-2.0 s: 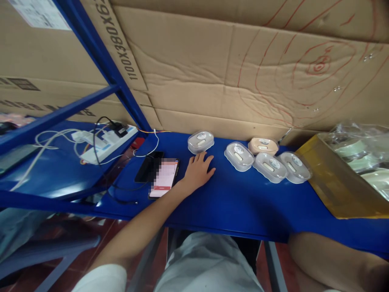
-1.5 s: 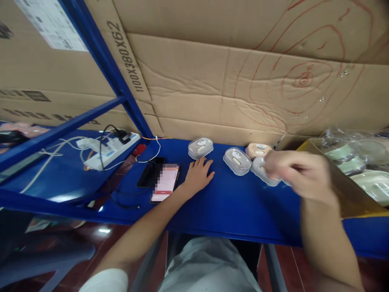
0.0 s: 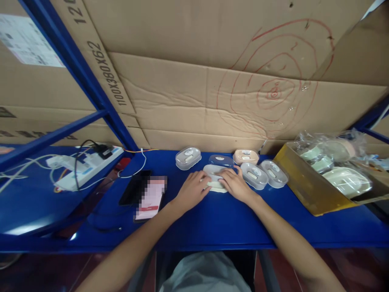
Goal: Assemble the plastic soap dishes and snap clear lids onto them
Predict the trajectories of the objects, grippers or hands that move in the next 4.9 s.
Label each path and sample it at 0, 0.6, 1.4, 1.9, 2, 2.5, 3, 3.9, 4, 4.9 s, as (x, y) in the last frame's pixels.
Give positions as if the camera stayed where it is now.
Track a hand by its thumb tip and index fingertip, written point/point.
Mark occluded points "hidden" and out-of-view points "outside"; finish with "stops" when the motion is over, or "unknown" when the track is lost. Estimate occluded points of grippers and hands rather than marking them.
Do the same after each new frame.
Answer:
clear oval lid with sticker: (188, 157) (192, 153) (191, 159) (181, 157) stops
gray slotted soap tray: (188, 160) (192, 156) (196, 164) (193, 173) (191, 172) (193, 167) (188, 167) stops
gray slotted soap tray: (218, 172) (221, 159) stops
cream soap dish base: (217, 186) (214, 184) (231, 182) (231, 183) (231, 183) (231, 183) (223, 196) (230, 200) stops
clear oval lid with sticker: (254, 174) (254, 174) (254, 174) (254, 174) (254, 174) (251, 172) (243, 179) (245, 172) (246, 174) (258, 199)
gray slotted soap tray: (254, 177) (254, 177) (254, 177) (254, 177) (254, 177) (251, 176) (242, 184) (220, 171) stops
clear oval lid with sticker: (246, 155) (246, 155) (246, 155) (246, 155) (246, 155) (246, 155) (246, 155) (246, 155) (246, 155) (255, 148)
left hand: (209, 187)/(211, 181) (197, 163)/(194, 150) (198, 159)/(197, 154) (198, 162)/(198, 158) (194, 159)/(194, 154) (204, 187)/(205, 177) (221, 201)/(228, 195) (229, 216)/(228, 204) stops
right hand: (220, 179)/(215, 176) (212, 194)/(210, 188) (208, 195)/(202, 183) (207, 195)/(201, 182) (207, 195)/(201, 184) (242, 173)/(243, 161) (239, 171)/(235, 166) (236, 166)/(231, 159) (242, 161)/(241, 152) (239, 171)/(236, 167)

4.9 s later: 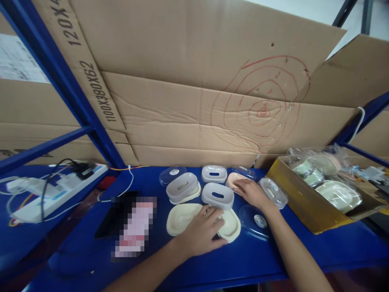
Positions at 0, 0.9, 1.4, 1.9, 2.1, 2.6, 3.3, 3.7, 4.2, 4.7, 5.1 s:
gray slotted soap tray: (218, 195) (218, 195) (218, 195) (218, 195) (218, 195) (218, 195) (218, 195) (218, 195) (218, 195) (192, 237) (188, 246)
cream soap dish base: (184, 220) (184, 220) (184, 220) (184, 220) (184, 220) (184, 220) (184, 220) (188, 225) (193, 255) (193, 256) hidden
peach slotted soap tray: (238, 181) (223, 174) stops
gray slotted soap tray: (273, 194) (266, 192) (258, 191) (256, 187) (255, 182) (236, 173) (234, 169) stops
left hand: (226, 245)/(222, 228) (226, 243)/(223, 226) (226, 244)/(222, 227) (226, 244)/(222, 227) (226, 244)/(222, 227) (224, 243)/(227, 232) (223, 234)/(227, 210) (185, 250)/(193, 233) (179, 277)/(186, 250) (185, 266)/(179, 230) (184, 270)/(187, 239)
right hand: (234, 188)/(232, 184) (263, 189)/(263, 181) (261, 181)/(259, 175) (254, 194)/(251, 187) (256, 184)/(254, 178) (246, 181)/(238, 175) (249, 190)/(248, 182) (249, 241)/(236, 226) (228, 228)/(219, 223) (202, 242)/(193, 236) (197, 270)/(183, 259)

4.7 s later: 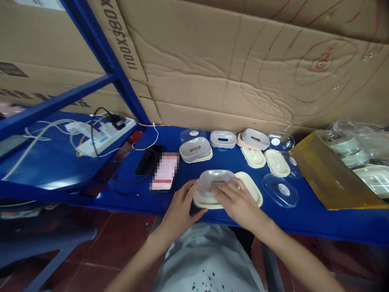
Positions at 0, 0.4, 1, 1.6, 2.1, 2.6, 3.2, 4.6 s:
cream soap dish base: (249, 189) (249, 189) (249, 189) (249, 189) (249, 189) (249, 189) (271, 189) (276, 191)
clear oval lid with sticker: (281, 190) (281, 190) (281, 190) (283, 195) (222, 200) (221, 199) (207, 172) (200, 168)
gray slotted soap tray: (217, 184) (212, 191) (214, 195) (218, 202) (221, 203) (220, 202) (206, 175) (200, 171)
cream soap dish base: (253, 157) (253, 157) (253, 157) (253, 157) (253, 157) (253, 157) (253, 157) (236, 186)
left hand: (202, 206)/(199, 180) (202, 208)/(205, 188) (201, 211)/(206, 200) (203, 217)/(208, 207) (209, 218)/(212, 195) (211, 218)/(216, 197) (199, 188)/(203, 174) (235, 205)/(242, 197)
right hand: (218, 192)/(211, 187) (212, 210)/(202, 201) (220, 216)/(209, 207) (284, 208)/(284, 192) (224, 221)/(219, 207) (224, 221)/(221, 207) (280, 201)/(272, 193) (281, 174)/(284, 165)

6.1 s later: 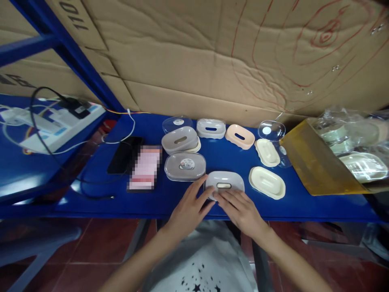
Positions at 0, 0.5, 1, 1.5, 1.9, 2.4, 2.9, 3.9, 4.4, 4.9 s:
cream soap dish base: (267, 182) (267, 182) (267, 182) (267, 182) (272, 184) (239, 191) (229, 192) hidden hidden hidden
peach slotted soap tray: (240, 136) (240, 136) (240, 136) (240, 136) (240, 136) (240, 136) (253, 132) (229, 192) (230, 192) (228, 201)
clear oval lid with sticker: (284, 154) (281, 156) (225, 183) (223, 186) (224, 181) (221, 156) stops
gray slotted soap tray: (224, 185) (225, 186) (225, 186) (223, 189) (224, 184) (221, 159) stops
cream soap dish base: (267, 152) (267, 152) (267, 152) (267, 152) (267, 152) (267, 152) (267, 152) (267, 152) (263, 166) (228, 190)
left hand: (213, 201)/(215, 188) (213, 200)/(215, 189) (212, 200)/(210, 178) (214, 202)/(215, 183) (212, 197)/(212, 180) (224, 191)/(229, 179) (215, 203)/(220, 191) (217, 206)/(221, 193) (216, 203)/(223, 188) (216, 204)/(220, 183)
right hand: (227, 203)/(216, 192) (271, 157)/(280, 150) (233, 199)/(226, 184) (230, 202)/(224, 184) (268, 196)/(263, 188) (248, 191)/(242, 181) (253, 144)/(252, 141) (237, 214)/(232, 204) (263, 176)/(269, 174) (234, 208)/(228, 197)

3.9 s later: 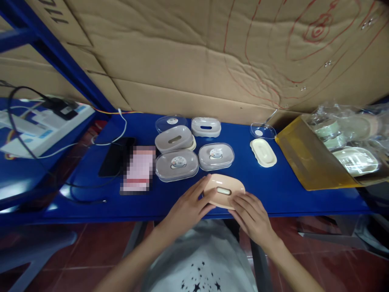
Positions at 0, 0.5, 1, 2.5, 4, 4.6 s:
clear oval lid with sticker: (263, 131) (263, 131) (263, 131) (263, 132) (224, 185) (258, 153)
peach slotted soap tray: (224, 191) (224, 191) (223, 200) (220, 188) (223, 188) (258, 156)
clear oval lid with sticker: (216, 154) (216, 154) (216, 154) (216, 154) (216, 154) (209, 148)
gray slotted soap tray: (216, 157) (216, 157) (216, 157) (216, 157) (216, 157) (209, 152)
cream soap dish base: (263, 152) (259, 163) (223, 189) (270, 160) stops
left hand: (213, 205)/(217, 192) (212, 202)/(219, 187) (212, 203)/(216, 182) (212, 204)/(211, 197) (213, 205)/(217, 184) (186, 186)/(190, 171)
right hand: (233, 212)/(228, 203) (259, 173)/(265, 171) (231, 207)/(224, 195) (253, 131)/(255, 130) (235, 200)/(233, 186) (219, 158)/(214, 144)

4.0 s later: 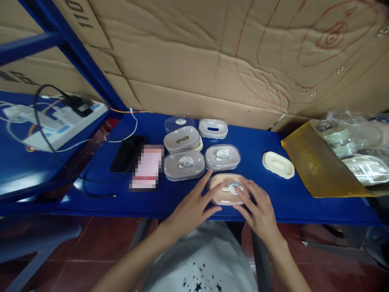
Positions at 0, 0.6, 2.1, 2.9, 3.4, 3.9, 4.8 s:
clear oval lid with sticker: hidden hidden (222, 132) (222, 132) (222, 132) (222, 132) (247, 149)
gray slotted soap tray: (213, 128) (213, 128) (220, 197) (229, 192) (230, 197) (225, 190) (221, 189)
clear oval lid with sticker: (185, 163) (183, 163) (191, 157) stops
gray slotted soap tray: (185, 166) (183, 167) (191, 161) stops
clear oval lid with sticker: (230, 187) (264, 157) stops
peach slotted soap tray: (229, 191) (264, 160) stops
gray slotted soap tray: (222, 158) (216, 154) (228, 157) stops
cream soap dish base: (278, 165) (278, 165) (277, 149) (227, 209) hidden hidden hidden
left hand: (218, 207)/(223, 186) (192, 186)/(197, 172) (205, 209)/(215, 203) (216, 207)/(225, 202) (225, 221)/(227, 213) (212, 205)/(219, 201) (214, 206)/(215, 187)
right hand: (240, 203)/(239, 189) (226, 160)/(221, 146) (282, 163)/(280, 157) (250, 209)/(248, 195) (249, 212)/(243, 193) (249, 185)/(241, 173) (264, 165)/(257, 166)

